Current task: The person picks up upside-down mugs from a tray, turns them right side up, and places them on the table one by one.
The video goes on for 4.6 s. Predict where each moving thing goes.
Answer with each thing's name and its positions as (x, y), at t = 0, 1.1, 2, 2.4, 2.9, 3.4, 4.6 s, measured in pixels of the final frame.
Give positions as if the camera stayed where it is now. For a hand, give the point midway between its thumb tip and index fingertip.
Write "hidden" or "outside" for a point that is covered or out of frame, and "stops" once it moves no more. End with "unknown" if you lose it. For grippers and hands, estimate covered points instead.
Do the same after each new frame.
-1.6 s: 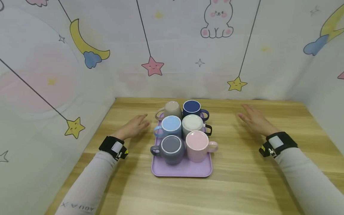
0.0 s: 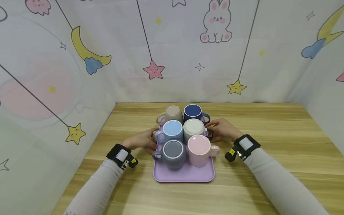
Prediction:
purple plastic tray: (184, 150) (184, 150) (189, 149) (204, 150) (211, 150) stops
navy blue mug: (193, 114) (193, 114) (198, 113) (212, 114) (219, 113) stops
white ribbed mug with black handle: (194, 129) (194, 129) (199, 128) (214, 129) (222, 129) stops
left hand: (157, 137) (157, 138) (162, 138) (175, 136) (181, 137) stops
right hand: (203, 128) (205, 130) (210, 129) (225, 130) (232, 130) (233, 130) (234, 116)

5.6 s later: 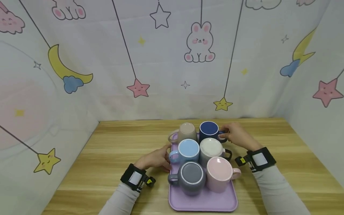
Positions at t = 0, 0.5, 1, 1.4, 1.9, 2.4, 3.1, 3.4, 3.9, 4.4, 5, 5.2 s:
navy blue mug: (209, 131) (213, 122) (211, 116) (206, 113) (199, 113) (197, 111) (200, 110) (199, 110) (186, 108) (172, 106) (156, 102) (152, 101)
left hand: (170, 155) (166, 147) (169, 133) (176, 130) (187, 134) (193, 131) (191, 126) (187, 125) (174, 122) (162, 118) (149, 114) (146, 114)
right hand: (216, 135) (221, 125) (220, 122) (216, 122) (207, 127) (201, 125) (202, 129) (203, 129) (213, 126) (217, 128) (221, 128) (221, 130)

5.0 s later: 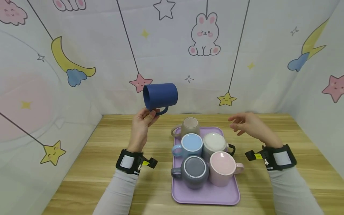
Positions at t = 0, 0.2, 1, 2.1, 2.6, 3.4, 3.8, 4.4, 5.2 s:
navy blue mug: (160, 96) (156, 96) (147, 94) (128, 103) (133, 110) (134, 113) stops
left hand: (153, 109) (150, 108) (141, 107) (125, 114) (127, 118) (128, 118) (130, 117) (147, 115) (170, 142)
right hand: (225, 123) (224, 125) (219, 138) (221, 139) stops

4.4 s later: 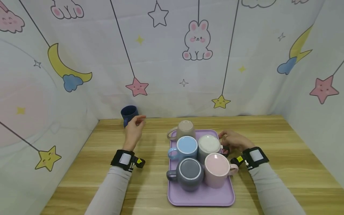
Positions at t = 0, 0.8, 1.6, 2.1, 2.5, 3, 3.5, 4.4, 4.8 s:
left hand: (143, 118) (166, 144) stops
right hand: (216, 141) (217, 141) (216, 141) (216, 141) (216, 141) (217, 137) (217, 142) (218, 148) (220, 144)

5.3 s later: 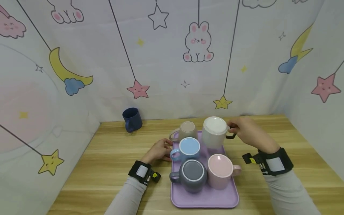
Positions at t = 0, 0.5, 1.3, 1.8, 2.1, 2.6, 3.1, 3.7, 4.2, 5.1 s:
white ribbed mug with black handle: (214, 132) (211, 125) (206, 112) (201, 109) (197, 110) (198, 109) (196, 110) (197, 113) (199, 111) (184, 104)
left hand: (170, 147) (170, 147) (170, 148) (170, 147) (165, 142) (177, 127) (194, 130) (190, 127) (189, 126) (174, 119)
right hand: (223, 129) (221, 125) (215, 118) (208, 120) (205, 121) (205, 121) (203, 123) (200, 126) (203, 126) (219, 140)

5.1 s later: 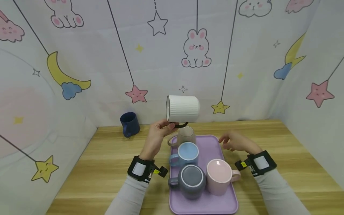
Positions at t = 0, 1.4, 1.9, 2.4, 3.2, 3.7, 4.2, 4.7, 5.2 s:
white ribbed mug with black handle: (183, 109) (155, 111) (149, 117) (149, 120) stops
left hand: (172, 123) (150, 124) (148, 128) (146, 129) (148, 130) (149, 129) (148, 128) (146, 127) (159, 136)
right hand: (217, 144) (215, 150) stops

